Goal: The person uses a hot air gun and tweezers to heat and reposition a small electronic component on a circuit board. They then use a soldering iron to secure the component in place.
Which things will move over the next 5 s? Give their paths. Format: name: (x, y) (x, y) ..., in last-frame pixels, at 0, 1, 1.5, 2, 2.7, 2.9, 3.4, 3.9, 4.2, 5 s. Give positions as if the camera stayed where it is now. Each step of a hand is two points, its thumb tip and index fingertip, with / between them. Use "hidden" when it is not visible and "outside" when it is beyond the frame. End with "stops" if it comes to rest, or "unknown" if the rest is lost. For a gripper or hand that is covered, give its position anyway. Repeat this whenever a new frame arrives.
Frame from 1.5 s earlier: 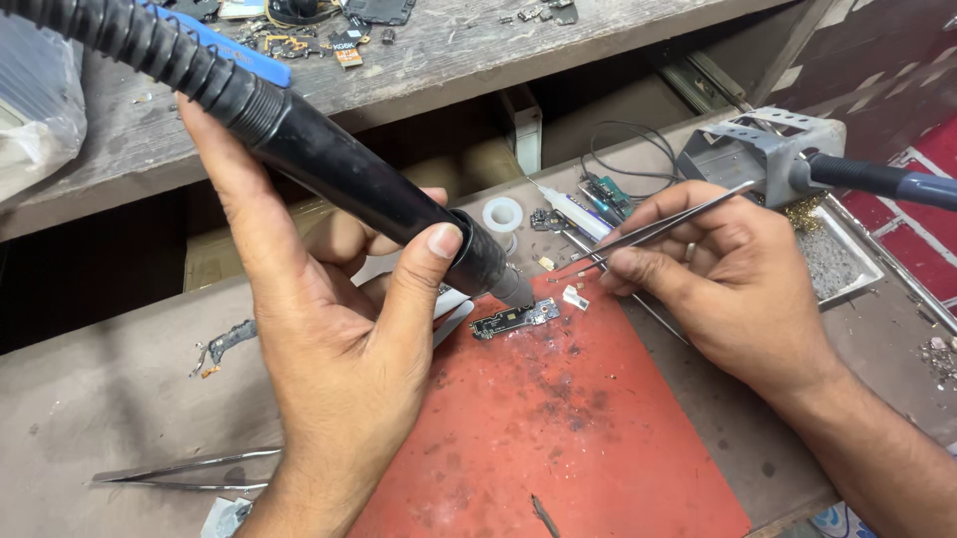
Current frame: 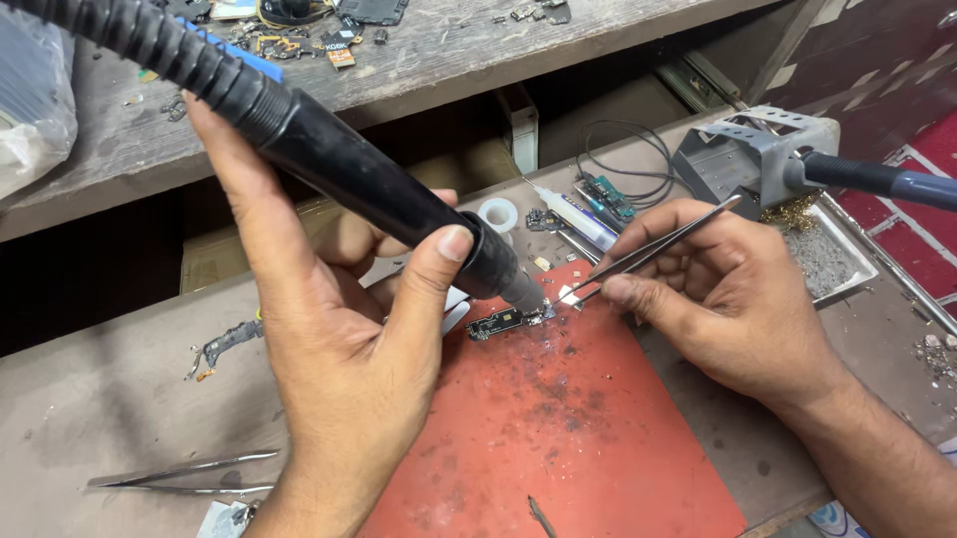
black hot air gun: (362, 179) (356, 181) (356, 183) (354, 184) (351, 182) (349, 181) (334, 184) stops
straight metal tweezers: (652, 248) (640, 256) (638, 256) (657, 245) (655, 235) (670, 224) (645, 248) (643, 252) (642, 254) (629, 266)
left hand: (452, 234)/(182, 108) (446, 234)/(174, 108) (444, 239)/(185, 119) (442, 242)/(180, 121) (440, 242)/(176, 119) (436, 234)/(167, 107) (423, 232)/(145, 99) (422, 241)/(147, 104) (422, 237)/(144, 104) (425, 242)/(160, 111)
right hand: (622, 286)/(622, 252) (613, 293)/(610, 265) (611, 291)/(608, 262) (619, 278)/(619, 251) (621, 262)/(625, 232) (636, 250)/(637, 218) (613, 285)/(610, 249) (607, 288)/(608, 256) (605, 292)/(606, 260) (599, 301)/(597, 277)

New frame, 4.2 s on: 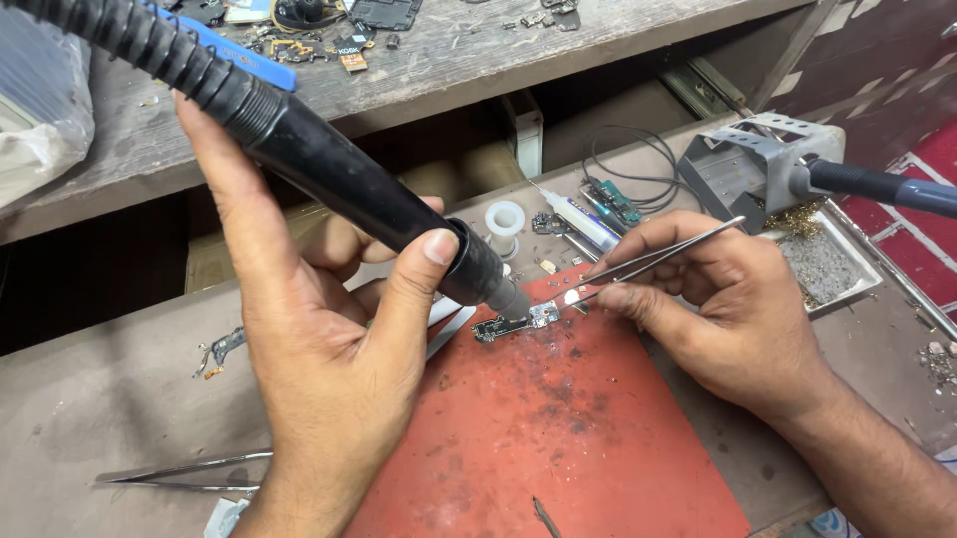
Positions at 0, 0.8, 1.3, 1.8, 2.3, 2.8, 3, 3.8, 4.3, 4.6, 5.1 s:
straight metal tweezers: (650, 257) (637, 269) (634, 272) (632, 270) (634, 271) (644, 268) (644, 268) (643, 291) (642, 288) (668, 267) (633, 260)
tiny silver electronic component: hidden hidden (543, 323) (541, 321) (541, 322) (542, 321) (543, 320) (543, 319) (543, 320) (543, 307) (543, 286)
left hand: (437, 237)/(170, 102) (440, 242)/(183, 109) (441, 243)/(183, 111) (440, 243)/(184, 112) (444, 247)/(203, 119) (438, 244)/(190, 114) (440, 246)/(189, 122) (441, 248)/(201, 125) (442, 251)/(202, 127) (444, 243)/(195, 111) (445, 252)/(205, 120)
right hand: (613, 295)/(615, 263) (607, 304)/(605, 280) (609, 303)/(605, 282) (608, 302)/(606, 281) (608, 302)/(606, 281) (612, 299)/(611, 276) (611, 299)/(609, 277) (601, 322)/(608, 292) (601, 320)/(607, 291) (608, 299)/(616, 270) (594, 285)/(603, 257)

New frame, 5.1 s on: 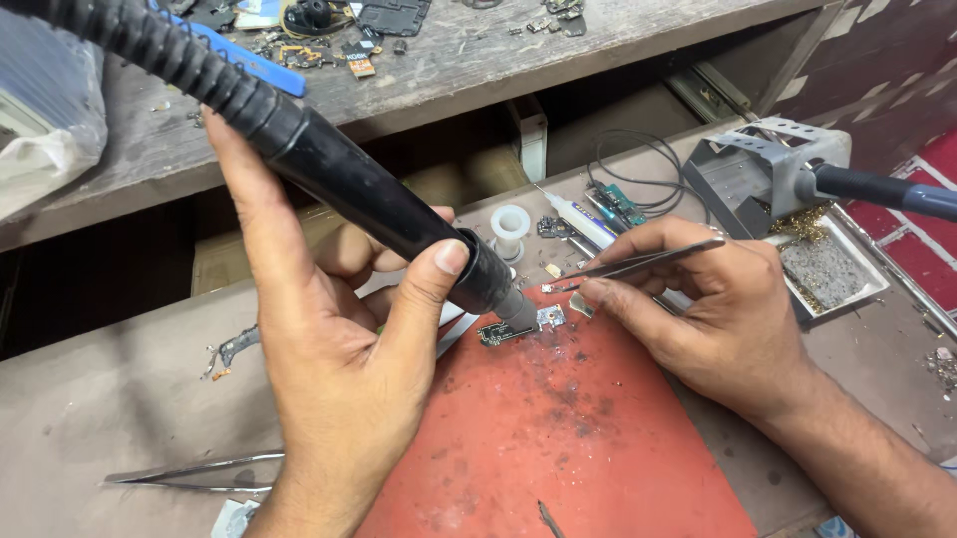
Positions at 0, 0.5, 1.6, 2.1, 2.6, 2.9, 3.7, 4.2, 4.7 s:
black hot air gun: (365, 194) (351, 190) (300, 173) (310, 175) (305, 178) stops
straight metal tweezers: (637, 263) (663, 264) (608, 289) (593, 301) (590, 301) (586, 303) (585, 305) (588, 304) (625, 269)
left hand: (449, 255)/(214, 125) (433, 242)/(170, 110) (390, 233)/(128, 82) (398, 242)/(148, 102) (390, 243)/(142, 98) (393, 241)/(146, 100) (392, 240)/(140, 104) (389, 244)/(146, 112) (387, 243)/(145, 114)
right hand: (598, 287)/(607, 260) (624, 289)/(624, 252) (586, 323)/(578, 291) (571, 332)/(569, 301) (568, 334)/(567, 302) (568, 331)/(566, 303) (567, 334)/(566, 305) (566, 331)/(565, 306) (595, 293)/(594, 267)

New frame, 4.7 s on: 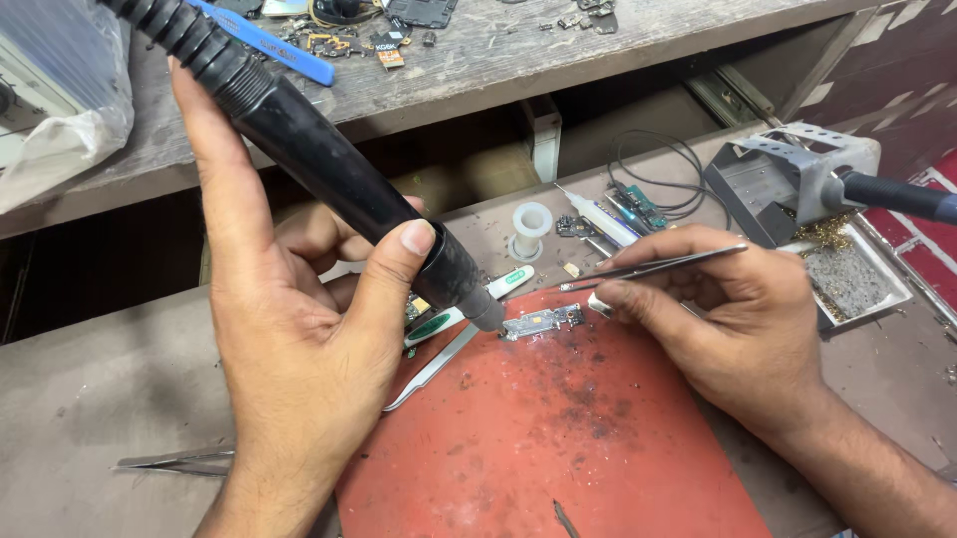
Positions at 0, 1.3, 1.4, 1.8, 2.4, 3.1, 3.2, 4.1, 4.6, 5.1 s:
straight metal tweezers: (649, 267) (608, 299) (606, 300) (604, 300) (608, 299) (609, 298) (609, 298) (629, 309) (627, 314) (654, 273)
left hand: (414, 231)/(180, 94) (420, 231)/(182, 84) (419, 234)/(185, 91) (418, 231)/(183, 86) (423, 231)/(188, 92) (427, 226)/(182, 73) (422, 231)/(183, 88) (414, 231)/(171, 89) stops
right hand: (617, 291)/(617, 265) (584, 328)/(584, 299) (582, 330)/(582, 300) (582, 327)/(582, 300) (585, 324)/(584, 299) (588, 323)/(585, 298) (588, 323)/(584, 298) (600, 336)/(601, 307) (600, 341)/(600, 313) (620, 296)/(621, 270)

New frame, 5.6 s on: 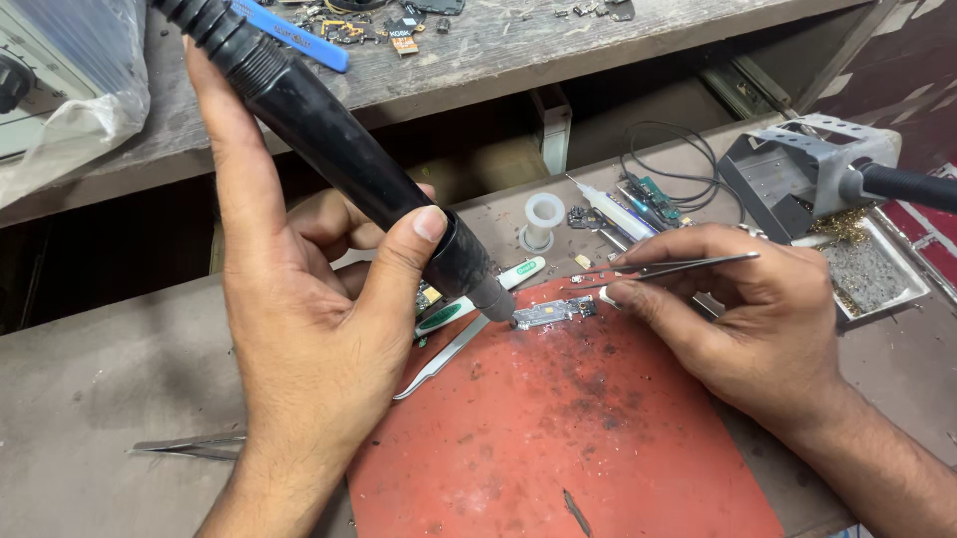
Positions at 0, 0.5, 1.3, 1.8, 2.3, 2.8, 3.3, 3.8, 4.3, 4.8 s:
straight metal tweezers: (664, 267) (666, 284) (686, 270) (635, 287) (622, 286) (621, 284) (620, 286) (629, 281) (662, 263) (655, 274)
right hand: (625, 285)/(631, 254) (627, 296)/(624, 272) (638, 289)/(633, 260) (611, 311)/(606, 286) (600, 313)/(599, 288) (604, 313)/(600, 289) (604, 310)/(600, 287) (611, 303)/(607, 279) (630, 282)/(626, 254) (622, 297)/(618, 265)

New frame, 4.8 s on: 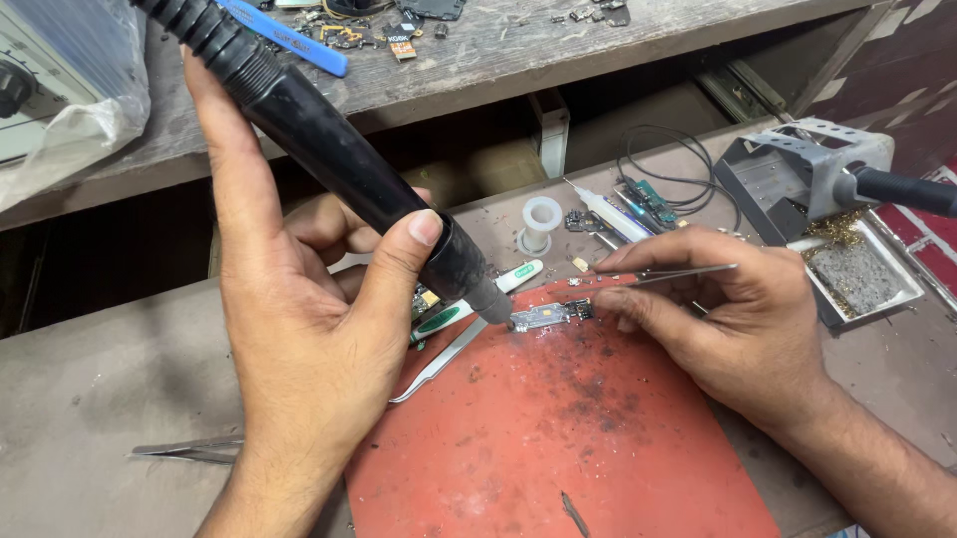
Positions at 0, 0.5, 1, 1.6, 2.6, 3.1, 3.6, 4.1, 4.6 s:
black hot air gun: (338, 157) (335, 152) (386, 174) (383, 181) stops
straight metal tweezers: (650, 275) (702, 256) (709, 240) (686, 257) (668, 265) (670, 264) (668, 265) (678, 258) (691, 251)
left hand: (424, 222)/(187, 79) (425, 214)/(173, 64) (469, 233)/(222, 112) (461, 234)/(218, 112) (467, 236)/(226, 123) (470, 236)/(223, 116) (472, 235)/(222, 114) (471, 236)/(224, 114) (470, 233)/(213, 116)
right hand: (618, 298)/(615, 266) (655, 276)/(660, 237) (670, 259)/(684, 225) (661, 281)/(663, 253) (652, 284)/(655, 256) (651, 285)/(651, 260) (651, 285)/(654, 260) (657, 280)/(663, 251) (666, 270)/(669, 240)

